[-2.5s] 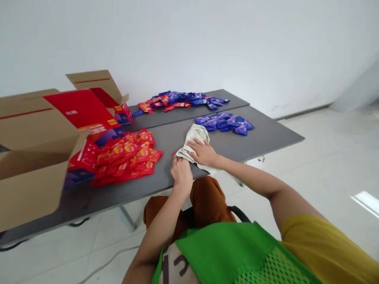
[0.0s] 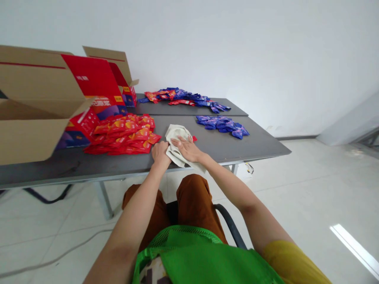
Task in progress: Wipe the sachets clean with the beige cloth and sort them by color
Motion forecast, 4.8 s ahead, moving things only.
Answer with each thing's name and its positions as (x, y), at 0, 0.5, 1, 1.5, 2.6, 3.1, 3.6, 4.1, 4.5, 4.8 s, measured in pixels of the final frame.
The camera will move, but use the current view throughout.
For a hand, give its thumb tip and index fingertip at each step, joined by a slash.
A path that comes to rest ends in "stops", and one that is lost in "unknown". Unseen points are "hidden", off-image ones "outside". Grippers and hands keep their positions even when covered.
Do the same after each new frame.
beige cloth: (179, 143) (188, 141) (185, 142) (182, 141) (193, 145) (194, 146) (191, 146) (190, 148) (194, 148) (200, 150)
left hand: (173, 145)/(171, 148) (173, 145)/(171, 144) (173, 146)/(169, 143) (169, 144)/(167, 146) (180, 148)/(170, 142) (178, 147)/(170, 142) (179, 149)/(170, 142) (176, 148)/(168, 144) (179, 147)/(170, 143) (178, 151)/(172, 155)
right hand: (176, 143)/(170, 142) (183, 141)/(180, 137) (185, 143)/(179, 139) (169, 145)/(169, 138) (187, 145)/(181, 138) (187, 145)/(180, 141) (186, 146)/(178, 139) (184, 147)/(182, 129) (185, 147)/(190, 135) (197, 145)/(196, 137)

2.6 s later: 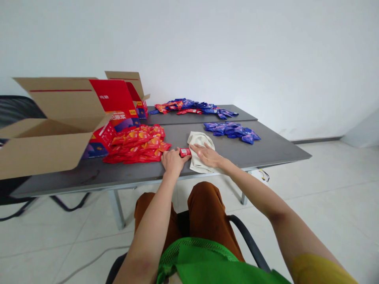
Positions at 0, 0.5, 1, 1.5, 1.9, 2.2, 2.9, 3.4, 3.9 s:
beige cloth: (202, 151) (203, 152) (200, 152) (199, 154) (203, 153) (209, 156) stops
red sachet: (184, 152) (184, 151) (182, 152) (178, 152) (183, 151) (186, 153) (126, 134) hidden hidden
left hand: (189, 154)/(179, 149) (187, 153)/(179, 148) (188, 155)/(179, 148) (186, 154)/(177, 151) (188, 153)/(179, 150) (188, 157)/(182, 161) (131, 132)/(119, 136) (124, 132)/(111, 130) (128, 135)/(122, 134)
right hand: (196, 151)/(189, 144) (196, 151)/(189, 147) (195, 152)/(187, 145) (193, 153)/(191, 136) (194, 153)/(198, 141) (205, 151)/(204, 143) (207, 151)/(208, 144) stops

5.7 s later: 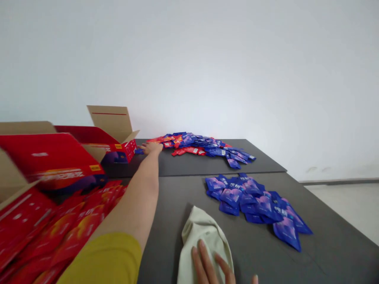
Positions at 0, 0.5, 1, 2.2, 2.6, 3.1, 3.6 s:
beige cloth: hidden hidden outside outside (182, 280) outside outside
red sachet: hidden hidden (165, 151) (154, 283) outside hidden hidden

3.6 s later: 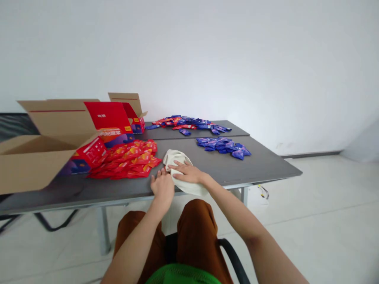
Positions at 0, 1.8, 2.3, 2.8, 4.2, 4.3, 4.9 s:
beige cloth: (181, 169) (185, 160) (179, 162) (180, 165) (183, 161) (191, 161) (200, 163)
red sachet: hidden hidden hidden hidden (168, 166) (171, 165) (163, 152)
right hand: (172, 175)/(166, 166) (177, 169)/(171, 156) (177, 169)/(167, 160) (178, 172)/(167, 161) (178, 172)/(171, 159) (182, 169)/(179, 156) (193, 171)/(191, 160)

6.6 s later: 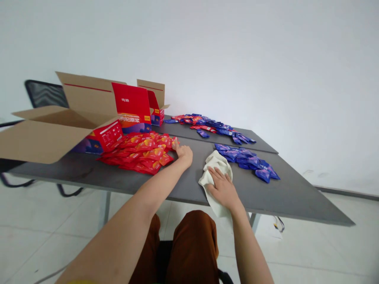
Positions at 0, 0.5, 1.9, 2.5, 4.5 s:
beige cloth: (217, 177) (216, 177) (224, 176) (212, 180) (202, 171)
blue sachet: (203, 133) (203, 133) (203, 151) (194, 174) (190, 173)
left hand: (187, 148)/(186, 152) (192, 147)/(191, 148) (208, 159)/(204, 151) (196, 182)/(193, 160) (197, 182)/(190, 163)
right hand: (210, 185)/(207, 170) (209, 185)/(207, 169) (229, 169)/(220, 170) (200, 181)/(201, 171) (200, 175)/(191, 170)

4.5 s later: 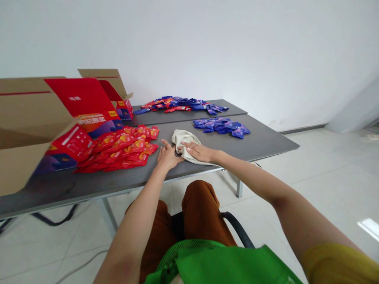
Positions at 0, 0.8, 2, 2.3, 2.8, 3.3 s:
left hand: (186, 157)/(175, 144) (186, 158)/(175, 147) (185, 157)/(171, 142) (186, 157)/(171, 141) stops
right hand: (186, 150)/(177, 149) (187, 152)/(179, 151) (184, 151)/(177, 148) (183, 146)/(177, 143) (180, 152)/(176, 143) (176, 143)/(176, 135)

